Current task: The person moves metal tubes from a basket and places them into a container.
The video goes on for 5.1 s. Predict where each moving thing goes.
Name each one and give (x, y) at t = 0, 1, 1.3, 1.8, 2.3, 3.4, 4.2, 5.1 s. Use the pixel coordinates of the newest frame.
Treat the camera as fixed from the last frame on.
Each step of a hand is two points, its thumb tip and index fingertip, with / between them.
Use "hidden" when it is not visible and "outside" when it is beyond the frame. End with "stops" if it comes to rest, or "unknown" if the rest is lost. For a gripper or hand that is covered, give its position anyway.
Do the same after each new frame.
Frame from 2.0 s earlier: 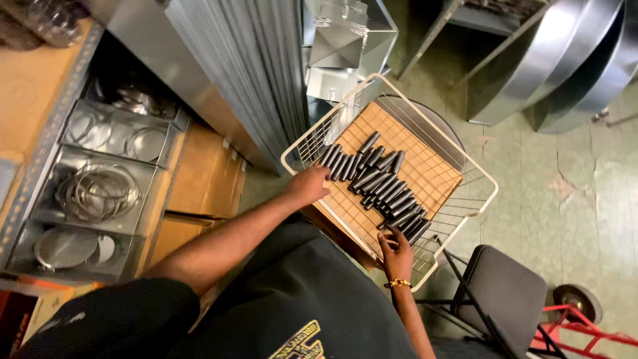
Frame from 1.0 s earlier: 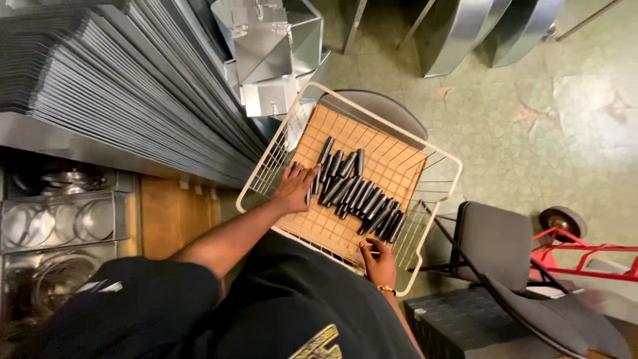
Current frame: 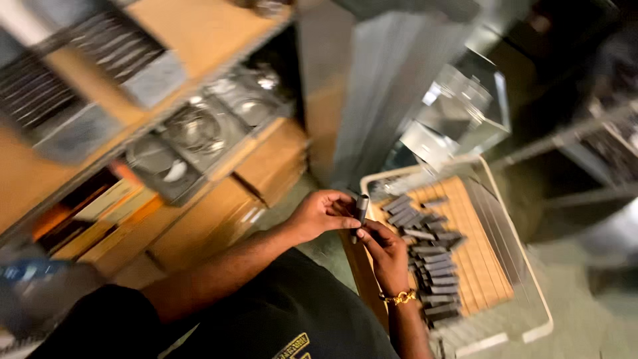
dark metal tube: (359, 216) (76, 99) hidden hidden hidden hidden hidden hidden
dark metal tube: hidden hidden hidden hidden hidden (412, 213) (410, 208) (429, 280)
left hand: (361, 225)/(359, 205) (71, 113)/(65, 115) (90, 115)/(97, 120) (83, 113)/(71, 101) (258, 174)/(229, 172) (397, 231)/(413, 216) (389, 209)/(426, 210) (407, 315)/(465, 255)
right hand: (359, 232)/(358, 224) (176, 161)/(176, 153) (194, 163)/(199, 150) (234, 177)/(241, 164) (330, 232)/(335, 218) (425, 307)/(424, 311) (429, 307)/(424, 316) (416, 282)/(421, 271)

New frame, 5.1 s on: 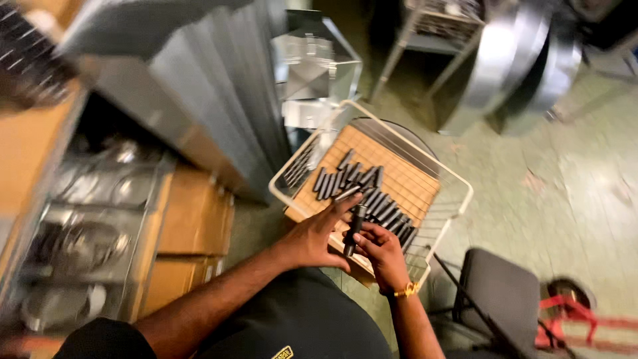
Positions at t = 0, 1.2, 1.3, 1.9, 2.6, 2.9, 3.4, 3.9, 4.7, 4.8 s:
dark metal tube: (354, 229) outside outside hidden hidden hidden hidden hidden hidden hidden
dark metal tube: hidden hidden hidden hidden hidden hidden hidden (344, 186) (331, 200) (319, 202)
left hand: (353, 270)/(360, 193) outside outside outside (217, 299)/(190, 309) (300, 281)/(278, 287) (347, 239)/(337, 235) (353, 211)/(346, 201) (330, 199)/(328, 210) (317, 201)/(318, 219)
right hand: (350, 235)/(351, 223) (163, 284)/(155, 249) (158, 282)/(151, 248) (155, 288)/(158, 255) (289, 309)/(297, 280) (372, 309)/(377, 286) (388, 258)/(395, 248) (391, 258)/(395, 261) (390, 251)/(396, 247) (379, 246)/(380, 241)

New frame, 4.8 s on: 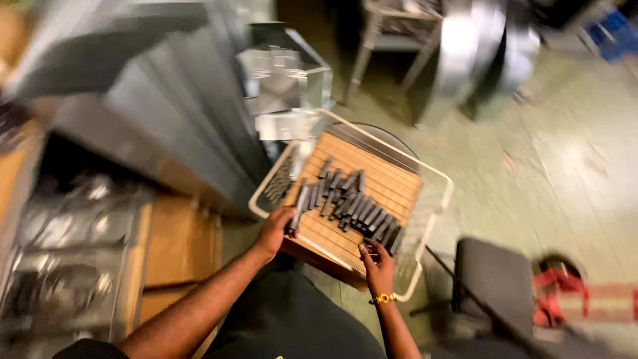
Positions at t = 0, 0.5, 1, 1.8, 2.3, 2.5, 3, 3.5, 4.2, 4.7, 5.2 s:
dark metal tube: (297, 209) (224, 296) outside hidden hidden hidden hidden hidden hidden hidden hidden
dark metal tube: (301, 190) (301, 190) (301, 190) (301, 190) (301, 190) (301, 190) (301, 190) (297, 186) (321, 219) (233, 238) outside
left hand: (295, 209)/(298, 226) (221, 324)/(218, 311) outside outside (55, 256)/(56, 255) (226, 233)/(226, 231) (304, 202)/(300, 212) (297, 192)/(292, 190) (318, 232)/(310, 231) (235, 251)/(226, 239) outside
right hand: (361, 245)/(362, 241) (238, 297)/(235, 280) (44, 325)/(22, 284) (4, 292)/outside (222, 238)/(218, 220) (288, 240)/(291, 223) (356, 257)/(357, 249) (357, 263)/(362, 258) (328, 227)/(328, 216) (242, 236)/(243, 223) (186, 246)/(174, 235)

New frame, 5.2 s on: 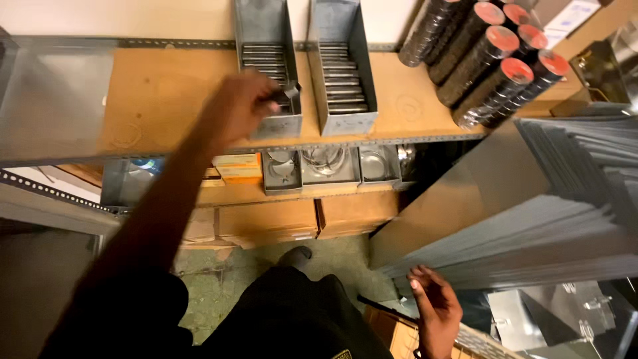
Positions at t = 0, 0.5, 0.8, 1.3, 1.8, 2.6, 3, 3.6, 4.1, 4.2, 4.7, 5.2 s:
dark metal tube: (436, 355) (436, 355) (436, 355) (436, 355) (436, 355) (436, 355) outside (440, 357) outside outside outside (350, 304)
left hand: (276, 109)/(276, 95) (265, 105)/(267, 106) (269, 107)/(268, 110) (299, 108)/(289, 100) (427, 329)/(414, 313) outside outside/(428, 357) outside/(433, 354) outside outside outside (362, 302)/(362, 324)
right hand: (413, 285)/(421, 271) (419, 260)/(424, 253) (413, 243)/(415, 237) (423, 282)/(425, 274) outside outside outside outside outside outside outside outside

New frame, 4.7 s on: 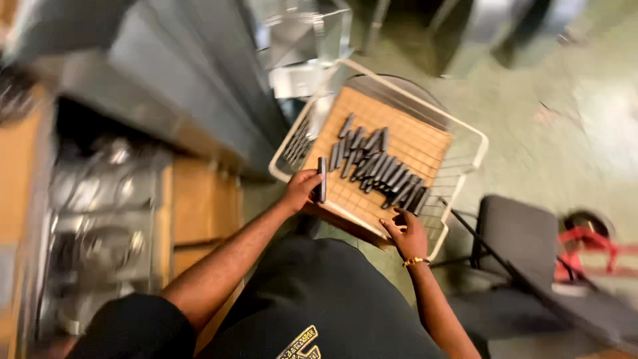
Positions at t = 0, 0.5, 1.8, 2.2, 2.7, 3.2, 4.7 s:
dark metal tube: (322, 179) (223, 288) hidden hidden hidden hidden hidden
left hand: (323, 176)/(323, 181) (207, 290)/(233, 286) outside outside outside (339, 295)/(307, 316) (333, 182)/(347, 140)
right hand: (379, 222)/(394, 210) (297, 277)/(294, 235) outside/(32, 330) outside/(48, 330) (224, 347)/(232, 285) (383, 313)/(412, 273) (397, 224)/(416, 216)

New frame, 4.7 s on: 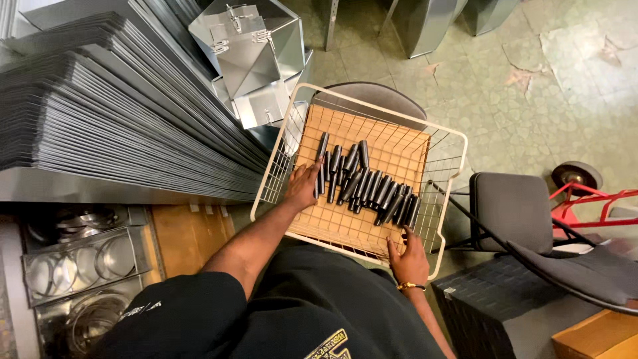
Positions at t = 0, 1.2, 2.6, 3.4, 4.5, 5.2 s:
dark metal tube: (317, 183) (370, 297) outside hidden hidden hidden
left hand: (316, 204)/(321, 160) (374, 305)/(337, 233) outside outside outside (322, 266)/(320, 261)
right hand: (387, 239)/(404, 228) (366, 285)/(365, 261) outside outside outside/(209, 344) (386, 259)/(395, 239)

